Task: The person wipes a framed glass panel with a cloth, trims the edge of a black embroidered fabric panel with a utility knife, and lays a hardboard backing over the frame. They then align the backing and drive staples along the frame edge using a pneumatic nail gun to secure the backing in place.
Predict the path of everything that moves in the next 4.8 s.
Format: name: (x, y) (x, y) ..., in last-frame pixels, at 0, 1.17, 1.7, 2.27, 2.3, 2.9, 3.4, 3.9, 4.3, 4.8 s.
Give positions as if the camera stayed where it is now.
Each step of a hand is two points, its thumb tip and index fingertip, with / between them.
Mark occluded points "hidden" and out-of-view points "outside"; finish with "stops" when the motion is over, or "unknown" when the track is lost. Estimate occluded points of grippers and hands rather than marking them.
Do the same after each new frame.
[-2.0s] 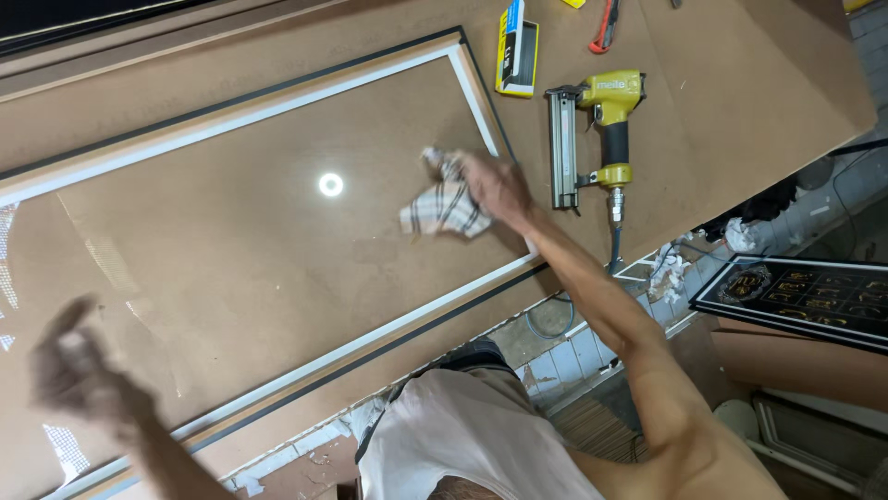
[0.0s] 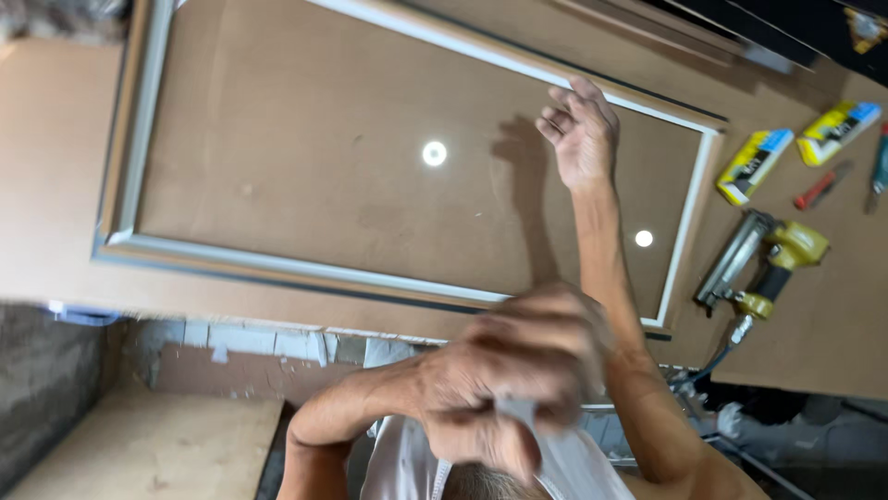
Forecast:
black embroidered panel with hardboard back: hidden hidden outside (746, 124) (744, 123) (759, 127) (775, 137) (766, 149) (757, 151) (754, 148)
red utility knife: (821, 186) (821, 186) (821, 186) (821, 186) (821, 186) (780, 202) (813, 211) (738, 240) (733, 240) (731, 236)
left hand: (541, 452)/(536, 420) (569, 114)/(573, 88) (619, 186)/(619, 168) (659, 191)/(666, 174) (664, 189)/(671, 170) (671, 180)/(669, 178) (671, 190)/(671, 181) (670, 182)/(671, 182) (661, 190)/(669, 186) (670, 202)/(677, 180)

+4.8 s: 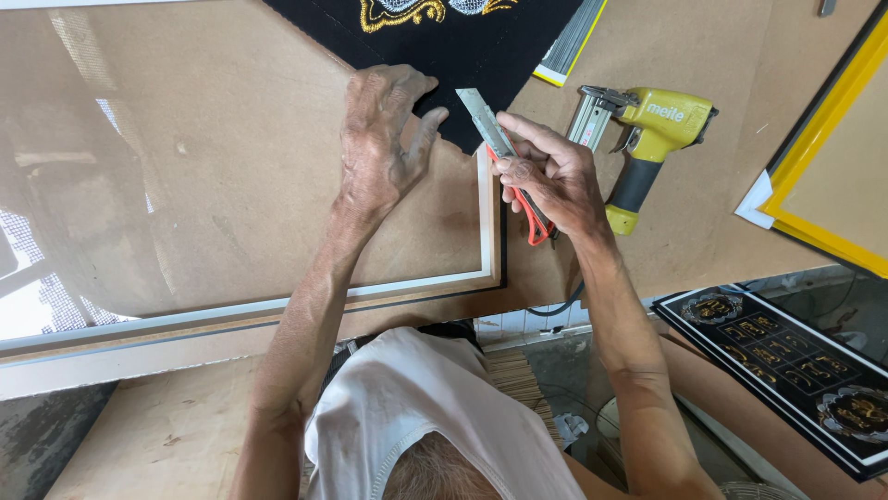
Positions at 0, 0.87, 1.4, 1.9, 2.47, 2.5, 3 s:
black embroidered panel with hardboard back: (430, 42) (433, 37) (491, 50) (491, 50) (423, 8) (424, 8) (364, 0)
red utility knife: (506, 165) (527, 161) (505, 180) (495, 180) (557, 184) (560, 180) (574, 110)
left hand: (444, 117)/(433, 85) (455, 99)/(453, 100) (438, 76)/(442, 46) (454, 68)/(458, 35) (437, 77)/(462, 28) (436, 79)/(461, 27) (484, 6)/outside
right hand: (502, 167)/(504, 117) (517, 164)/(520, 114) (492, 179)/(495, 127) (473, 167)/(481, 117) (544, 187)/(547, 146) (548, 183)/(549, 143) (558, 114)/(566, 56)

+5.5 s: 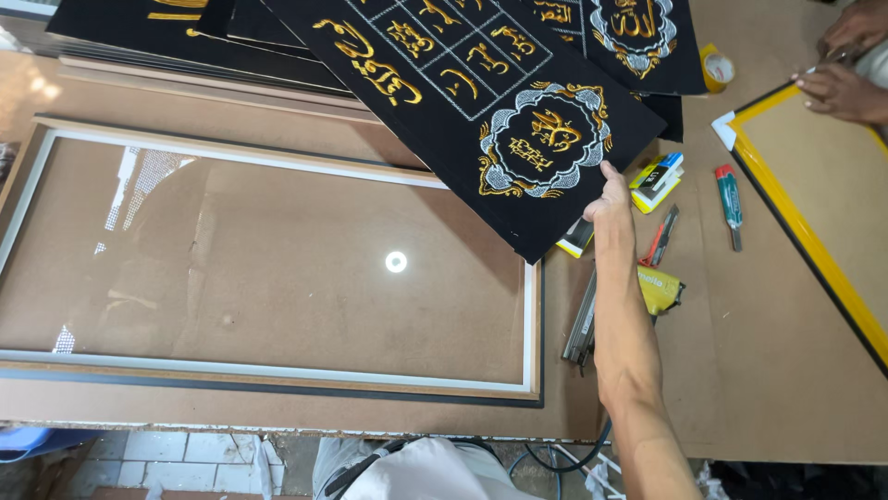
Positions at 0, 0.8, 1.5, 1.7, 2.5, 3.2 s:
black embroidered panel with hardboard back: (465, 76) (485, 1) (297, 171) (295, 164) (273, 212) (269, 269)
right hand: (604, 162)/(595, 157) (635, 147)/(636, 137) (543, 293)/(526, 283) (542, 299)/(523, 291) (540, 311)/(545, 303) (539, 311)/(541, 306)

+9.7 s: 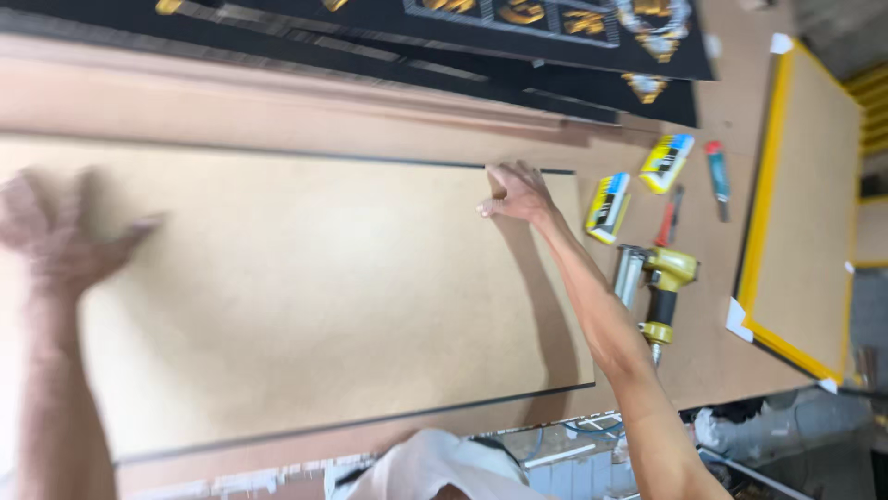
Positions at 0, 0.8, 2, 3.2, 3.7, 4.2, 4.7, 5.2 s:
black embroidered panel with hardboard back: (284, 289) (266, 299) (357, 244) (377, 251) (377, 250) (380, 249) (381, 243) (386, 245)
right hand: (484, 214)/(493, 167) (350, 201)/(370, 140) (519, 353)/(548, 308) (522, 363)/(546, 311) (521, 361)/(543, 307) (527, 361)/(549, 308) (534, 358)/(558, 301) outside

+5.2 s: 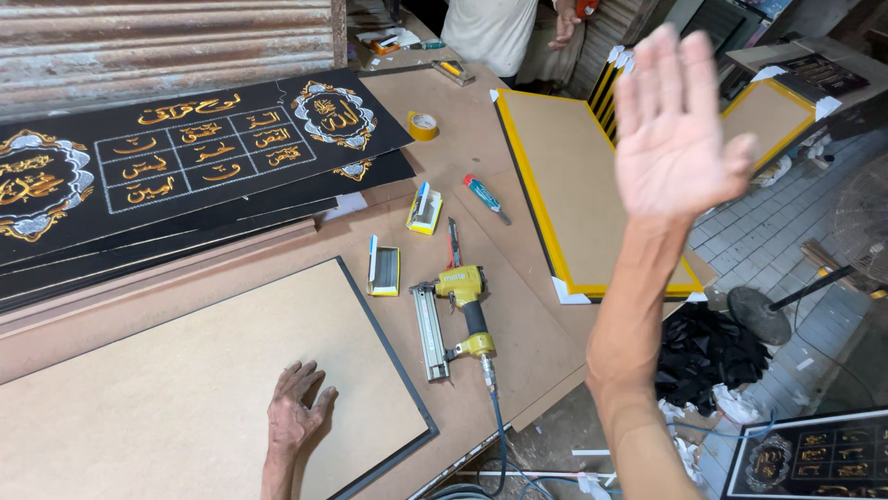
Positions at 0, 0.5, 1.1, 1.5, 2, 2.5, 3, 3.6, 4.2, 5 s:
black embroidered panel with hardboard back: (166, 414) (191, 404) (207, 410) (205, 416) (205, 421) (191, 435) (201, 427) (194, 433) (188, 439) (188, 431)
left hand: (330, 391)/(319, 374) (328, 397)/(317, 380) (233, 375)/(219, 360) (183, 346)/(166, 332) (183, 343)/(168, 333) (227, 330)/(210, 321) (247, 331)/(220, 325) (251, 330)/(223, 314) stops
right hand: (730, 153)/(684, 47) (583, 169)/(546, 169) (447, 418)/(454, 375) (444, 442)/(463, 401) (436, 452)/(447, 410) (426, 454)/(439, 409) (421, 458)/(438, 414) stops

